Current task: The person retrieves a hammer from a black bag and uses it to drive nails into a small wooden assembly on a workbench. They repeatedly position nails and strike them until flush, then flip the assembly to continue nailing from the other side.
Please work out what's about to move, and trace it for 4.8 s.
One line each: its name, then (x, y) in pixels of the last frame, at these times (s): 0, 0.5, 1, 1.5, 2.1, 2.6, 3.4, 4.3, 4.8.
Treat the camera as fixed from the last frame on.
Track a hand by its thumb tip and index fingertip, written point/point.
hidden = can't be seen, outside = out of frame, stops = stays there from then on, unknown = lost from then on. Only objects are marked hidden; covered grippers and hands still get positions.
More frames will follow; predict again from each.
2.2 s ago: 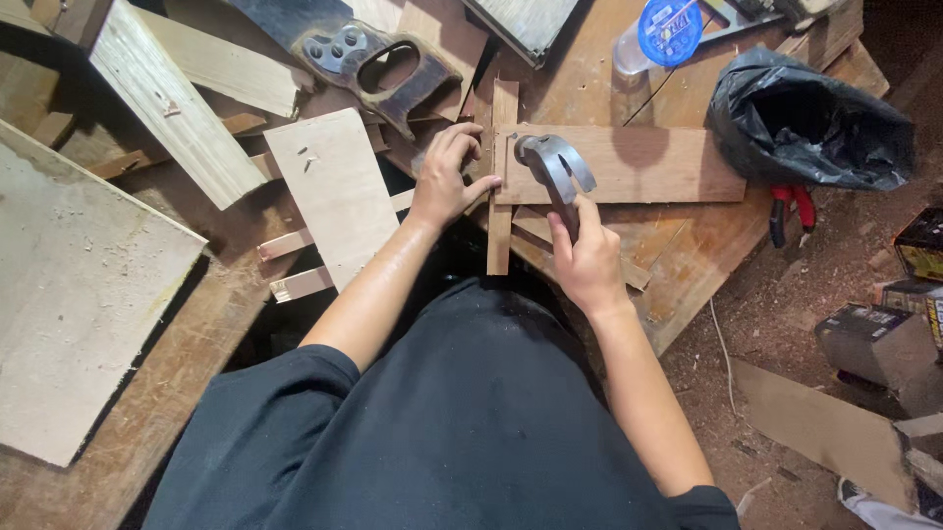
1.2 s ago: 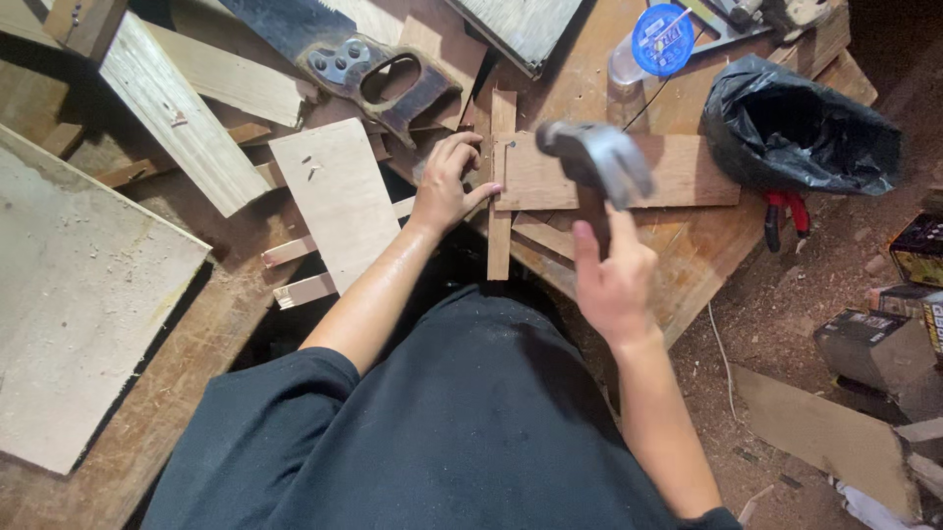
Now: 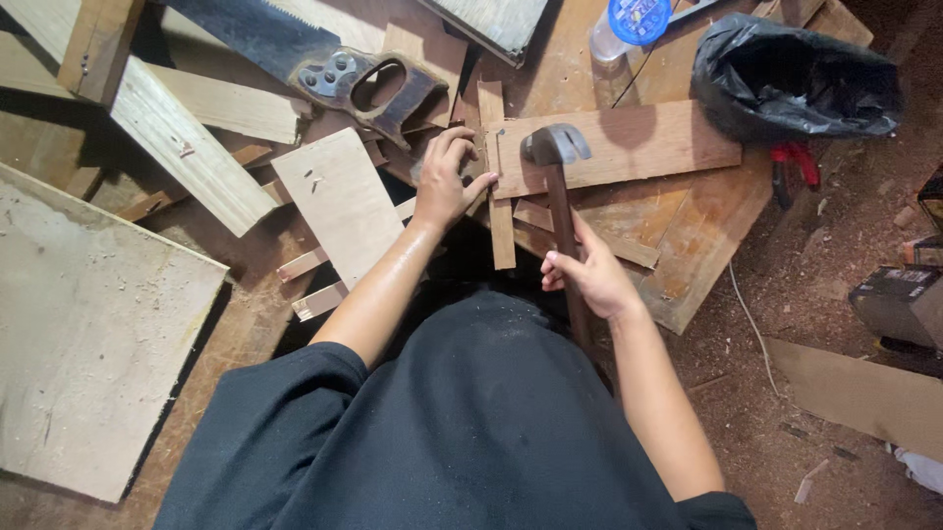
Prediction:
claw hammer with wooden handle: (560, 206) (545, 194) (537, 198) (563, 174) (532, 200) (569, 170) (677, 171) (533, 191) (524, 188)
wooden board assembly with cross strip: (601, 149) (591, 137) (589, 136) (590, 165) (587, 155) (585, 155) (583, 151) stops
left hand: (495, 177)/(469, 160) (480, 173)/(458, 145) (478, 171)/(448, 123) (485, 203)/(449, 147) (484, 196)/(447, 141) (482, 195)/(445, 136) (485, 192)/(448, 133) (502, 212)/(454, 148) (497, 216)/(450, 148)
right hand: (552, 257)/(562, 207) (557, 252)/(552, 228) (544, 261)/(546, 244) (547, 271)/(551, 262) (529, 264)/(537, 254) (539, 251)/(542, 247) (585, 283)/(583, 271) (528, 249)/(530, 249) (523, 246)/(529, 257)

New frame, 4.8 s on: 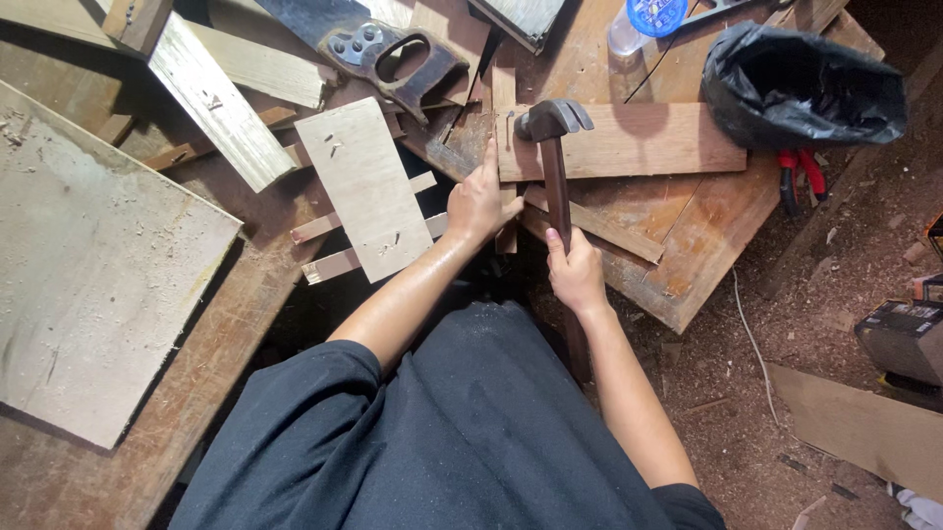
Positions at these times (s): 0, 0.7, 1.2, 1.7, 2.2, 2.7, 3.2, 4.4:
claw hammer with wooden handle: (554, 174) (549, 174) (551, 174) (641, 111) (562, 165) (637, 121) (551, 155) (583, 188)
left hand: (524, 204)/(485, 134) (505, 171)/(487, 134) (506, 165)/(492, 138) (511, 175)/(489, 138) (508, 175)/(490, 135) (502, 177)/(488, 135) (502, 178)/(487, 137) (523, 209)/(488, 150)
right hand: (549, 229)/(553, 243) (547, 231)/(551, 239) (548, 229)/(553, 241) (585, 228)/(585, 225) (556, 231)/(562, 228) (577, 219)/(573, 218) (549, 218)/(557, 218) (578, 247)/(580, 264)

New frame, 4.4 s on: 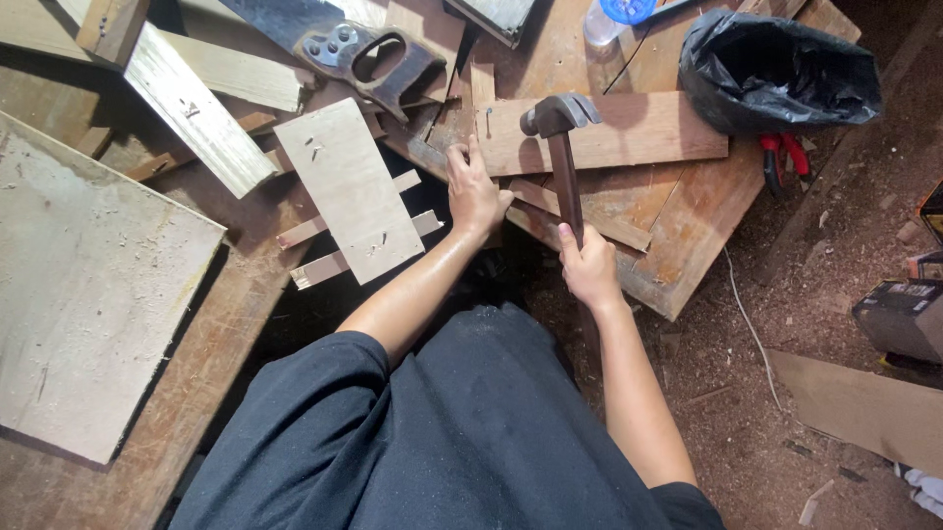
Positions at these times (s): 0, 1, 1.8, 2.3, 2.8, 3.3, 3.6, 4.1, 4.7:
claw hammer with wooden handle: (564, 166) (604, 121) (633, 92) (618, 80) stops
left hand: (507, 192)/(469, 134) (518, 181)/(480, 124) (503, 181)/(480, 136) (512, 199)/(484, 155) (512, 199)/(485, 161) (509, 190)/(486, 156) stops
right hand: (563, 225)/(567, 243) (592, 188)/(595, 191) (614, 153)/(630, 133) (620, 134)/(635, 108) (621, 123)/(635, 97) (614, 132)/(631, 102) (607, 131)/(625, 101) (613, 133)/(632, 99) (616, 137)/(636, 100)

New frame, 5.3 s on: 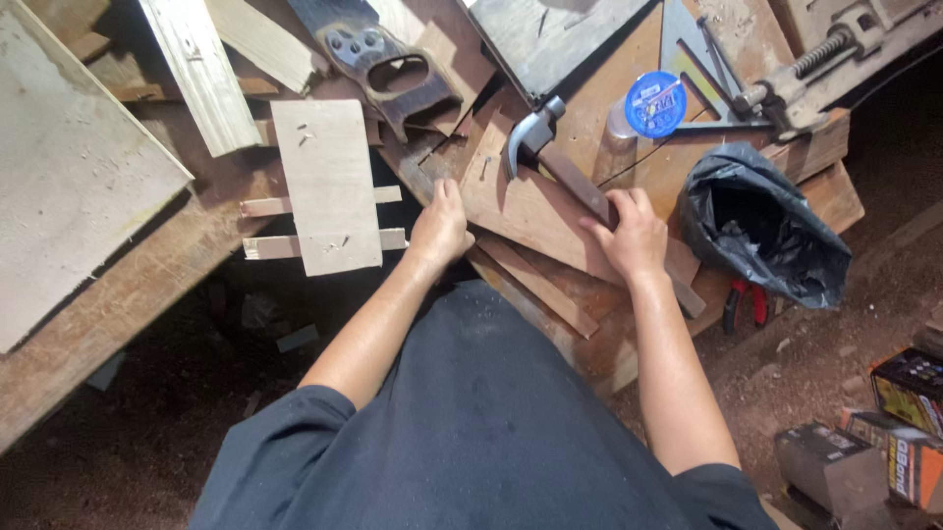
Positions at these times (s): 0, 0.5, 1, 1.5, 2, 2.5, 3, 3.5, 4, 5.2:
claw hammer with wooden handle: (575, 180) (598, 182) stops
wooden board assembly with cross strip: (561, 219) (569, 224) (567, 233) (551, 260) (551, 267) (557, 267) (535, 268) (549, 272) (550, 266) (577, 264)
left hand: (465, 230)/(451, 188) (469, 235)/(451, 188) (452, 215)/(466, 149) (450, 203)/(477, 155) (447, 198)/(480, 155) (444, 213)/(473, 164) (443, 199)/(473, 159) (445, 209)/(463, 161) (488, 189)/(470, 164) (477, 221)/(489, 181)
right hand: (581, 219)/(607, 195) (595, 205)/(612, 194) (528, 271)/(564, 185) (510, 283)/(560, 214) (506, 286)/(558, 223) (514, 288)/(560, 220) (495, 290)/(551, 229) (510, 288)/(556, 220) (513, 279)/(563, 216) (533, 260)/(582, 241)

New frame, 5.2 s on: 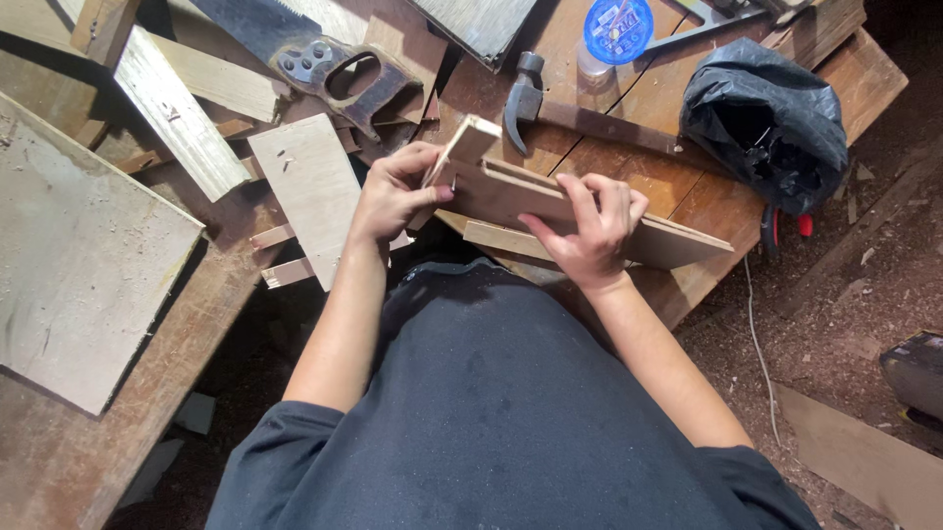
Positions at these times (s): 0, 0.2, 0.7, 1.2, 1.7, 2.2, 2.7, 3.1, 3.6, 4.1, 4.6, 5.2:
claw hammer with wooden handle: (578, 119) (578, 119) (569, 110) (588, 114) (588, 134) (561, 155) (568, 142) (527, 148) (456, 118) (487, 124) (548, 153) (499, 152)
wooden board assembly with cross strip: (567, 211) (562, 209) (530, 193) (538, 195) (533, 197) (545, 185) (558, 166) (535, 172) (488, 155) (510, 156) (571, 175) (543, 160)
left hand: (450, 199)/(450, 155) (445, 187)/(440, 144) (431, 171)/(413, 146) (432, 186)/(412, 155) (433, 179)/(421, 163) (454, 172)/(422, 138) (448, 154)/(430, 123) (441, 165)/(414, 139) (382, 149)/(364, 112) (412, 138)/(402, 89) (459, 145)/(458, 141) (440, 105)/(429, 64)
right hand: (520, 220)/(562, 184) (515, 216)/(545, 171) (589, 131)/(603, 96) (594, 135)/(608, 102) (592, 152)/(610, 123) (580, 181)/(589, 161) (584, 195)/(579, 210) (537, 198)/(532, 216) (452, 178)/(442, 182) (484, 175)/(475, 187) (549, 209)/(537, 218) (495, 214)/(486, 214)

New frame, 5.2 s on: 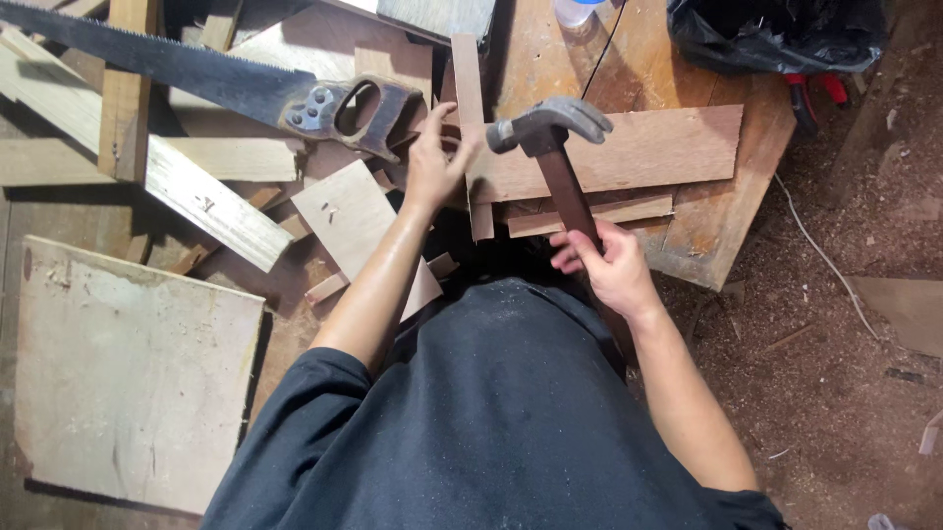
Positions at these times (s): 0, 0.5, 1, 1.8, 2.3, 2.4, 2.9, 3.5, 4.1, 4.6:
claw hammer with wooden handle: (558, 169) (512, 217) (563, 215) (537, 243) (566, 223) (540, 228) (555, 210) (556, 205) (537, 201) (530, 195)
wooden board assembly with cross strip: (597, 153) (580, 135) (580, 127) (578, 119) (581, 118) (577, 119) (578, 113) (576, 109) (571, 110) (575, 97)
left hand: (475, 139)/(452, 105) (474, 133)/(475, 116) (481, 134)/(476, 117) (483, 138)/(479, 124) (485, 136)/(477, 128) (483, 138)/(477, 129) (486, 136)/(476, 131) (483, 137)/(476, 136) (475, 128)/(470, 129) (470, 119)/(472, 125)
right hand: (573, 230)/(562, 232) (526, 244)/(539, 229) (572, 240)/(587, 232) (546, 252)/(563, 243) (568, 246)/(584, 240) (549, 253)/(566, 245) (557, 242)/(571, 237) (560, 242)/(572, 238) (540, 235)/(555, 230) (537, 237)/(553, 236)

